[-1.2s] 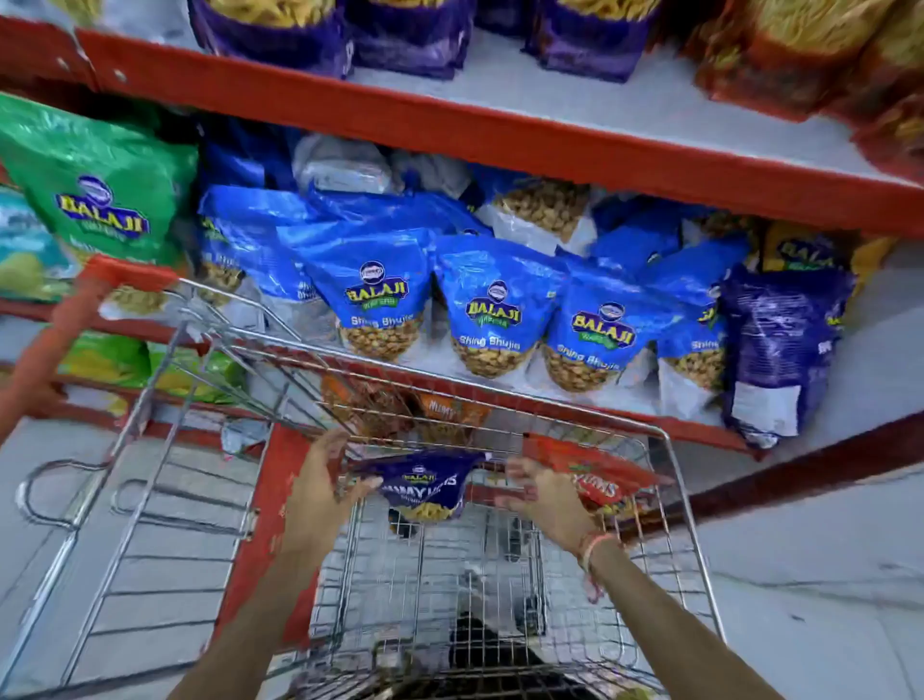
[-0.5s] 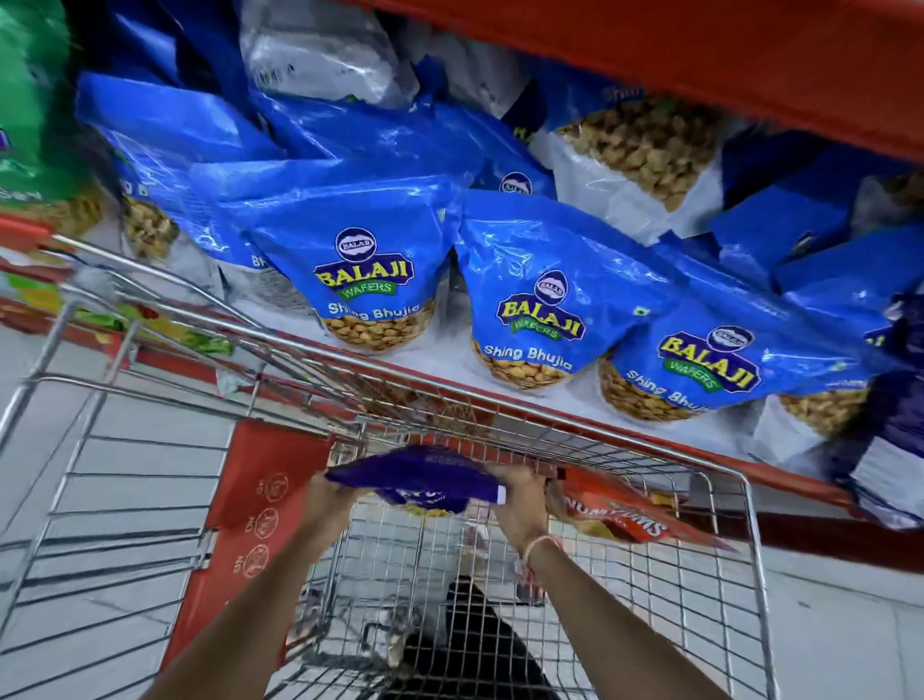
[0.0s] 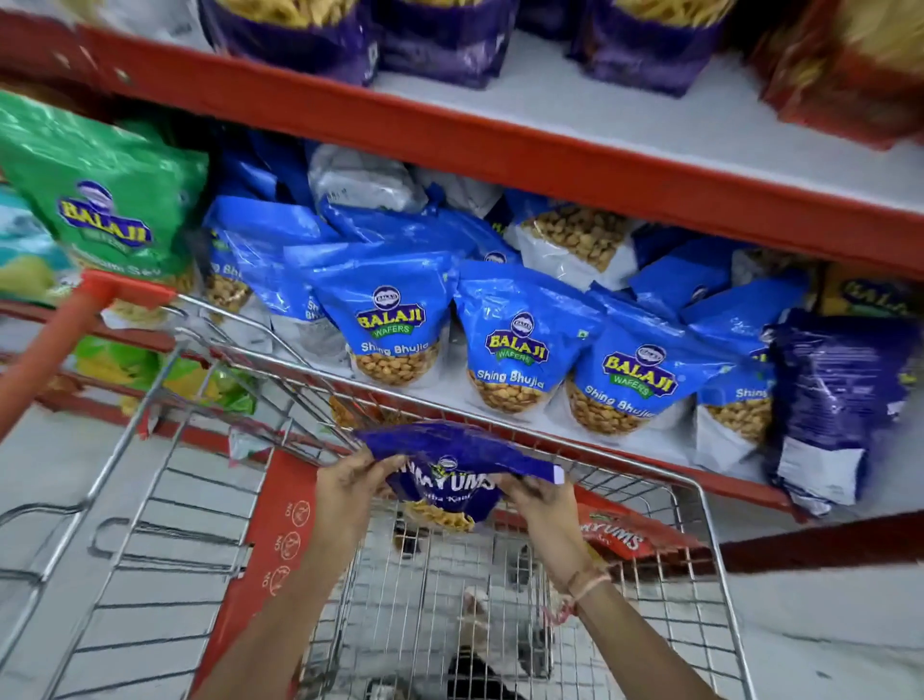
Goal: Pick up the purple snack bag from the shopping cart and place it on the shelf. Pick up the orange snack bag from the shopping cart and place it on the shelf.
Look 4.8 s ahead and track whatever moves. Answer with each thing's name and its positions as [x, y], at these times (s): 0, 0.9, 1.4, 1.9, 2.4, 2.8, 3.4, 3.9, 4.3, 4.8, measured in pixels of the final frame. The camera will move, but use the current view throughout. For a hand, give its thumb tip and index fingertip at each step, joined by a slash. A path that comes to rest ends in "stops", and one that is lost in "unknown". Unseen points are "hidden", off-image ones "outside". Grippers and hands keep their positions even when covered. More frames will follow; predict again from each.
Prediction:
purple Numyums snack bag: [448, 478] outside outside outside stops
orange Numyums snack bag: [618, 530] [618, 530] [618, 530] [618, 530] [618, 530] [618, 530] [618, 530] [597, 527] [581, 525] [598, 529]
left hand: [400, 467]/[408, 455] outside outside outside outside outside/[530, 10] [532, 479]/[535, 449] [578, 523]/[550, 488] [547, 507]/[542, 500] [542, 495]/[541, 496]
right hand: [498, 478]/[492, 469] outside outside outside outside [866, 9]/[747, 47] [646, 526]/[663, 495] [642, 551]/[652, 525] [613, 541]/[625, 537] [649, 538]/[657, 559]

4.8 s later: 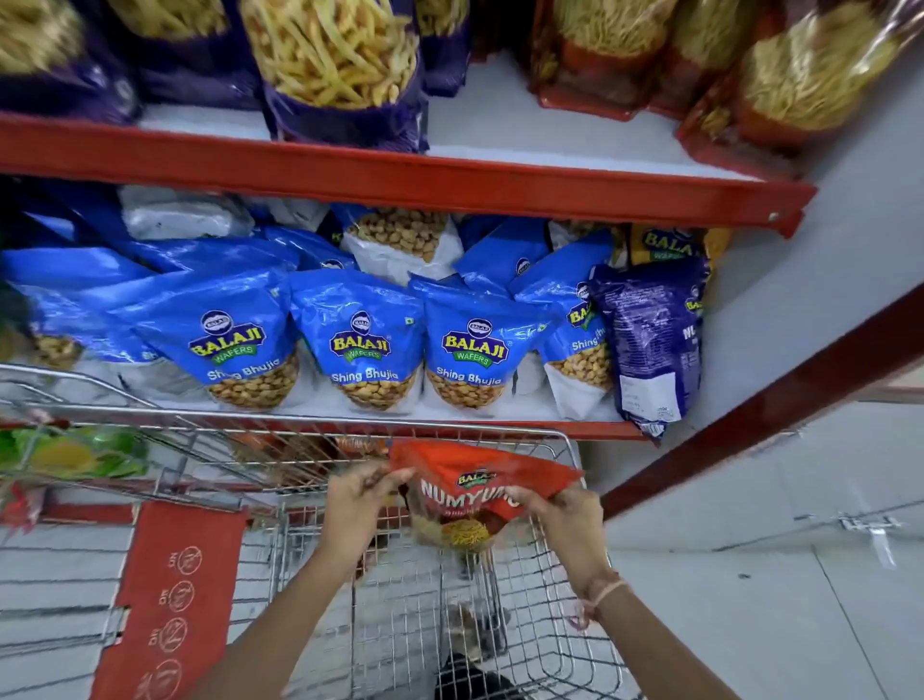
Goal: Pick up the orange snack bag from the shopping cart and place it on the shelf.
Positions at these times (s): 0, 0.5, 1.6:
orange Numyums snack bag: [469, 495] [529, 336] outside
left hand: [409, 477]/[409, 478] [421, 281]/[425, 278] outside
right hand: [510, 492]/[521, 508] [600, 322]/[601, 320] outside

